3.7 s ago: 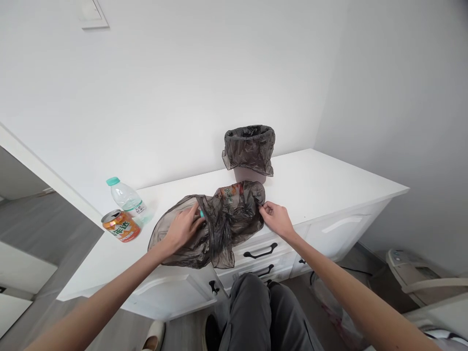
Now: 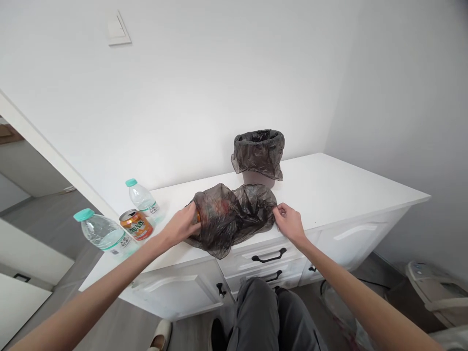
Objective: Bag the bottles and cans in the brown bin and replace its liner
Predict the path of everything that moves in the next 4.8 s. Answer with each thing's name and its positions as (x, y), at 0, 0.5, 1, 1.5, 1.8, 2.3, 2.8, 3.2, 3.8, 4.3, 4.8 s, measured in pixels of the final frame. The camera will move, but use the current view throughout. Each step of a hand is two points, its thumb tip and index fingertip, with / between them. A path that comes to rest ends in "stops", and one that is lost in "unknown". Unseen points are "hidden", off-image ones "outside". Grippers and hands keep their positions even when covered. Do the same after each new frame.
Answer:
loose dark plastic bag: (233, 216) (224, 223) (223, 223) (235, 223) (243, 220) (249, 242) (244, 235) (244, 233) (236, 220) (247, 219) (240, 230)
orange soda can: (212, 210) (158, 217) (157, 222) (154, 218) stops
left hand: (204, 220)/(204, 208) (147, 216)/(161, 211) (149, 220)/(166, 211) unknown
right hand: (274, 207)/(275, 215) (273, 210)/(275, 219) (272, 211)/(275, 220) (281, 211)/(287, 221) (305, 217)/(313, 218) (270, 234)/(265, 216) (262, 237)/(260, 217) (298, 260)/(277, 226) (289, 209)/(292, 218) (289, 216)/(295, 216) (272, 254)/(277, 263)

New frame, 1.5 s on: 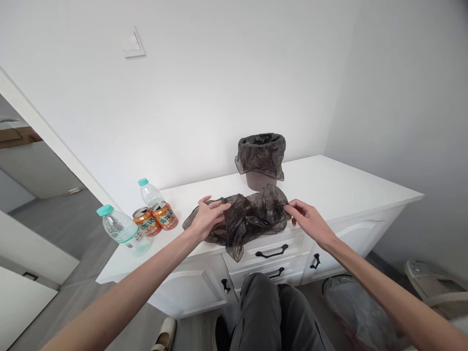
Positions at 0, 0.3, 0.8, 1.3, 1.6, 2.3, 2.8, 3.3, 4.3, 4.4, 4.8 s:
loose dark plastic bag: (241, 217) (248, 215) (254, 235) (249, 229) (249, 227) (241, 217) (252, 216) (246, 224) (235, 226) (236, 229) (243, 222)
right hand: (284, 206)/(289, 215) (305, 212)/(313, 214) (274, 228)/(269, 212) (266, 231)/(264, 214) (300, 252)/(280, 221) (291, 207)/(294, 215) (291, 213)/(297, 212) (276, 242)/(281, 251) (245, 255)/(235, 233) (247, 246)/(242, 235) (247, 217)/(247, 214)

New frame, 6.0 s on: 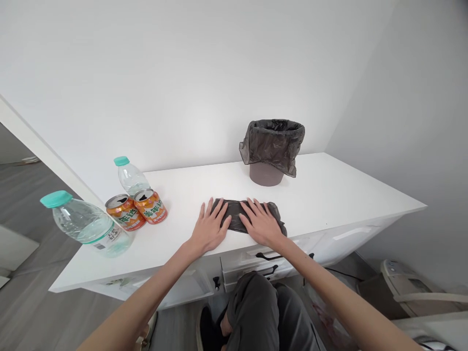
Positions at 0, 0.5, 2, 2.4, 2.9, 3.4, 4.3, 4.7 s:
loose dark plastic bag: (245, 215) (286, 201) (294, 200) stops
small brown bin: (269, 163) (269, 163) (269, 163) (269, 163) (269, 163) (269, 163) (224, 180) (217, 192)
dark translucent bin liner: (273, 145) (273, 145) (273, 145) (273, 145) (273, 145) (273, 145) (217, 165) (210, 173)
left hand: (229, 219)/(229, 204) (227, 217)/(222, 203) (223, 215)/(221, 200) (220, 220)/(219, 203) (199, 230)/(200, 211) (197, 231)/(198, 214) (195, 234)/(194, 217) (194, 233)/(191, 215)
right hand: (241, 216)/(241, 203) (282, 204)/(274, 193) (294, 197)/(293, 186) (293, 198)/(292, 188) (293, 200)/(292, 189) (293, 163)/(295, 143) (227, 168)/(228, 168) (218, 176)/(219, 173)

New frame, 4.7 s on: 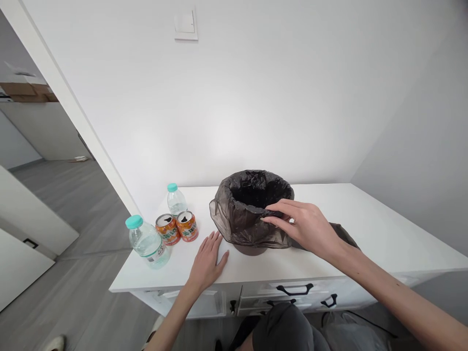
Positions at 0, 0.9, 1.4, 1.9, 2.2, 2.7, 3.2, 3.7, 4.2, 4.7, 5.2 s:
dark translucent bin liner: (252, 206) (262, 204) stops
clear bottle with teal cap: (148, 242) (148, 242) (187, 218) (253, 179) (245, 197) (237, 200) stops
clear bottle with teal cap: (176, 201) (176, 201) (176, 201) (176, 201) (176, 201) (176, 201) (180, 179) (277, 195) hidden hidden hidden
orange soda can: (187, 226) (187, 226) (187, 226) (187, 226) (187, 226) (187, 226) (187, 226) (187, 226) (187, 226) (188, 237) (190, 242)
left hand: (226, 253)/(224, 235) (150, 225)/(139, 208) unknown
right hand: (267, 218)/(265, 213) (292, 236)/(292, 237) stops

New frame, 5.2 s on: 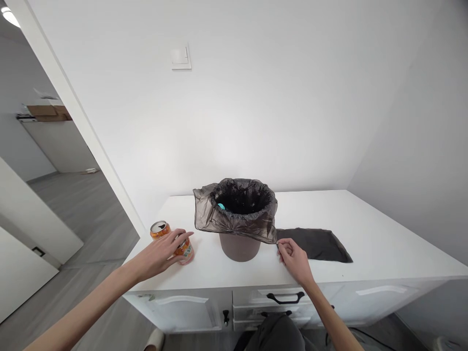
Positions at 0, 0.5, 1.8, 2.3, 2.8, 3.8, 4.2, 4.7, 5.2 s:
orange soda can: (161, 232) (161, 232) (218, 182) (229, 198) stops
orange soda can: (183, 249) (233, 193) (245, 210) stops
left hand: (183, 252)/(193, 234) (231, 195)/(228, 173) (228, 190)/(215, 156) (196, 186)/(190, 174) (193, 248)/(190, 235) stops

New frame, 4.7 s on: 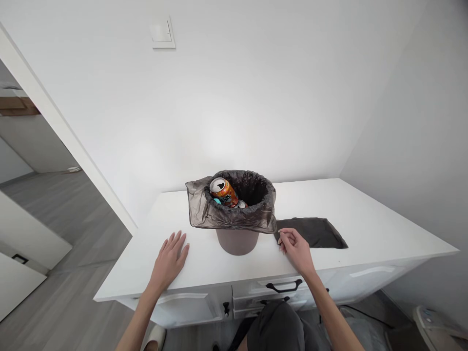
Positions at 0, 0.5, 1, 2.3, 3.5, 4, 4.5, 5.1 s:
dark translucent bin liner: (235, 202) (235, 202) (235, 202) (236, 195) (241, 203) (236, 199) (237, 178) (237, 159)
clear bottle with teal cap: (219, 203) (219, 203) (219, 203) (219, 203) hidden hidden (231, 195) (232, 177)
clear bottle with teal cap: hidden hidden hidden hidden (244, 208) (245, 207) (252, 192) (252, 172)
left hand: (187, 247)/(187, 235) (187, 247)/(186, 235) (187, 247)/(185, 235) (200, 174)/(193, 171) (155, 193)/(153, 184) unknown
right hand: (281, 232)/(280, 233) (281, 232)/(281, 233) (280, 232)/(280, 233) (271, 181)/(275, 176) (326, 213)/(320, 208) (271, 206)/(267, 197) (261, 156)/(257, 161) (277, 112)/(270, 106)

